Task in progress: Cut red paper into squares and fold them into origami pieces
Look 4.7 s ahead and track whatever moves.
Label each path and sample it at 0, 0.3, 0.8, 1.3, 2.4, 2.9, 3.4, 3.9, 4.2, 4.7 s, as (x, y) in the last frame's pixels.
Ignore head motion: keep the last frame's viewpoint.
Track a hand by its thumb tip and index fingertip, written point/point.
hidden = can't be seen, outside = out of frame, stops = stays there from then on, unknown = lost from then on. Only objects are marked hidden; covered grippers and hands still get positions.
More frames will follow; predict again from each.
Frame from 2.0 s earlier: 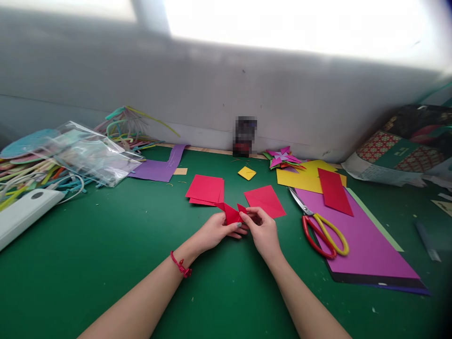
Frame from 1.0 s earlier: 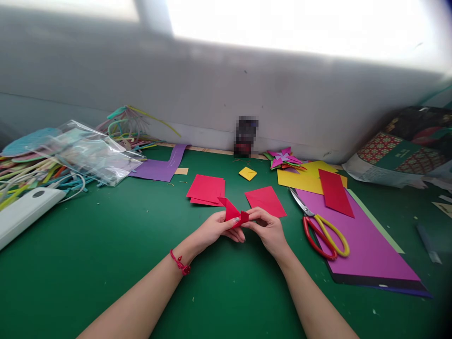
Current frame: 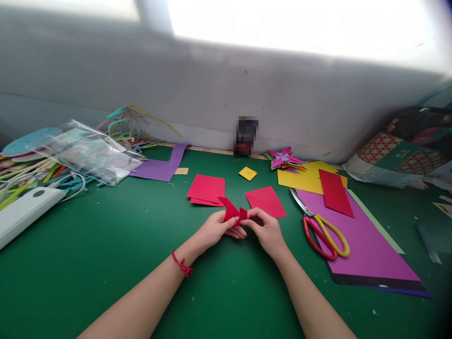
left hand: (241, 216)/(245, 222) (240, 215)/(247, 221) (242, 218)/(248, 220) (241, 215)/(245, 218) (240, 214)/(246, 227) (240, 214)/(246, 227) (246, 220)/(246, 230) (245, 220)/(244, 231) (243, 218)/(241, 232) (245, 221)/(245, 233)
right hand: (245, 219)/(246, 221) (245, 218)/(246, 220) (245, 217)/(248, 219) (244, 215)/(246, 215) (246, 214)/(245, 215) (246, 213)/(245, 219) (247, 214)/(247, 220) (247, 214)/(248, 221) (245, 216)/(247, 229) (248, 217)/(253, 233)

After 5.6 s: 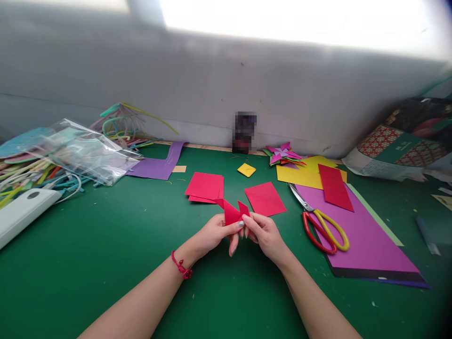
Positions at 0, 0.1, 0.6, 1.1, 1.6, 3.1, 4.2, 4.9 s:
red folded origami piece: (234, 213) (234, 213) (245, 203) (247, 203) (248, 218) (243, 207) (241, 209) (239, 208)
left hand: (243, 222)/(244, 238) (243, 222)/(244, 238) (240, 213)/(246, 230) (241, 213)/(248, 225) (248, 227)/(252, 240) (245, 216)/(248, 226) (248, 221)/(249, 227) (242, 215)/(257, 244)
right hand: (245, 217)/(248, 235) (245, 217)/(249, 236) (256, 208)/(257, 226) (258, 207)/(257, 223) (258, 211)/(266, 228) (254, 210)/(256, 227) (248, 213)/(253, 227) (247, 212)/(251, 228)

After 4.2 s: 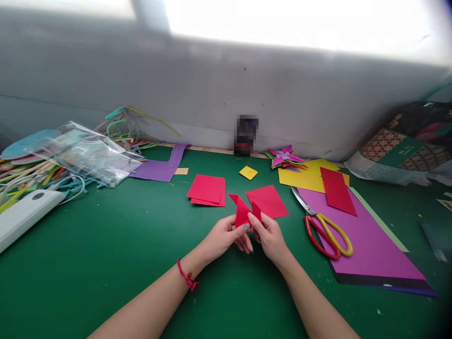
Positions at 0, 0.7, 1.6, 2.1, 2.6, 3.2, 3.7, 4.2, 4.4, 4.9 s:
left hand: (250, 225)/(252, 231) (244, 218)/(260, 248) (247, 221)/(250, 247) (248, 222)/(256, 248) (249, 223)/(257, 246) (250, 226)/(254, 248) (246, 220)/(255, 251) (254, 236)/(256, 240) (252, 230)/(255, 239) (251, 226)/(252, 239)
right hand: (251, 216)/(255, 231) (249, 215)/(254, 232) (249, 219)/(253, 234) (252, 214)/(255, 230) (252, 214)/(255, 232) (254, 214)/(254, 234) (252, 213)/(257, 235) (257, 210)/(262, 232) (259, 209)/(264, 231) (252, 213)/(258, 235)

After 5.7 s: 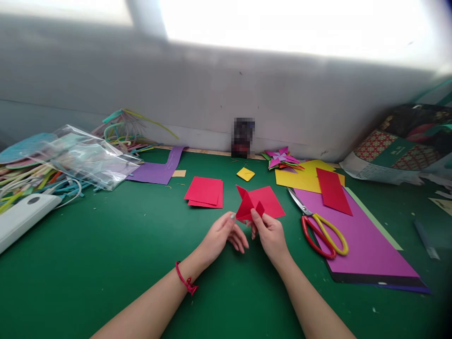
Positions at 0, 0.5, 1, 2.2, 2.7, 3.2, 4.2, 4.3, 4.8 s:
red folded origami piece: (247, 206) (239, 245) (236, 221) (239, 227) (239, 227) (237, 224) (238, 218) stops
left hand: (235, 214)/(243, 225) (239, 217)/(239, 222) (235, 213)/(235, 207) (238, 217)/(236, 220) (241, 219)/(235, 223) (237, 216)/(236, 219) (239, 216)/(238, 221) (240, 217)/(241, 220) (243, 223)/(241, 220)
right hand: (253, 213)/(253, 232) (245, 226)/(235, 229) (257, 215)/(247, 208) (250, 228)/(238, 224) (249, 227)/(240, 228) (248, 225)/(240, 220) (245, 218)/(248, 223) (247, 217)/(249, 222) (246, 217)/(246, 219)

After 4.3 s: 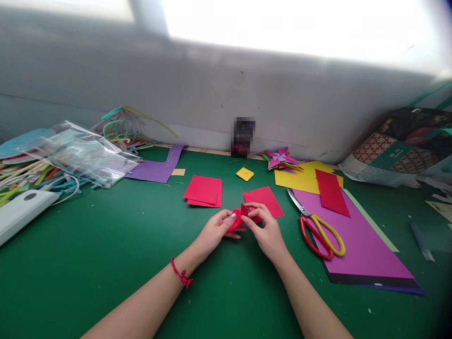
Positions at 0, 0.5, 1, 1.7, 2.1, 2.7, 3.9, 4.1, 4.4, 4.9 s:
left hand: (239, 216)/(239, 220) (242, 222)/(239, 220) (241, 222)/(236, 221) (245, 228)/(246, 223) (243, 223)/(245, 225) (242, 222)/(244, 225) (240, 220)/(239, 231) (241, 221)/(239, 231) (244, 223)/(244, 233) (242, 221)/(243, 232)
right hand: (245, 217)/(248, 222) (244, 217)/(245, 219) (244, 216)/(250, 217) (245, 215)/(251, 211) (244, 216)/(250, 211) (242, 217)/(246, 212) (247, 213)/(247, 222) (247, 213)/(247, 221) (245, 214)/(247, 224) (245, 213)/(246, 233)

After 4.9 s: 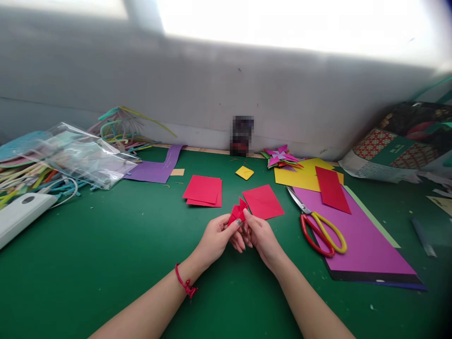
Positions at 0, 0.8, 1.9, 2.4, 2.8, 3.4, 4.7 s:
red folded origami piece: (237, 214) (241, 215) (247, 216) (246, 216) stops
left hand: (242, 220)/(243, 231) (244, 224)/(246, 233) (247, 228)/(250, 239) (242, 225)/(247, 238) (244, 225)/(248, 225) (240, 223)/(243, 234) (237, 221)/(238, 236)
right hand: (245, 212)/(246, 232) (245, 217)/(252, 238) (255, 210)/(259, 234) (255, 210)/(258, 234) (253, 212)/(257, 237) (252, 212)/(256, 237) (248, 213)/(247, 233)

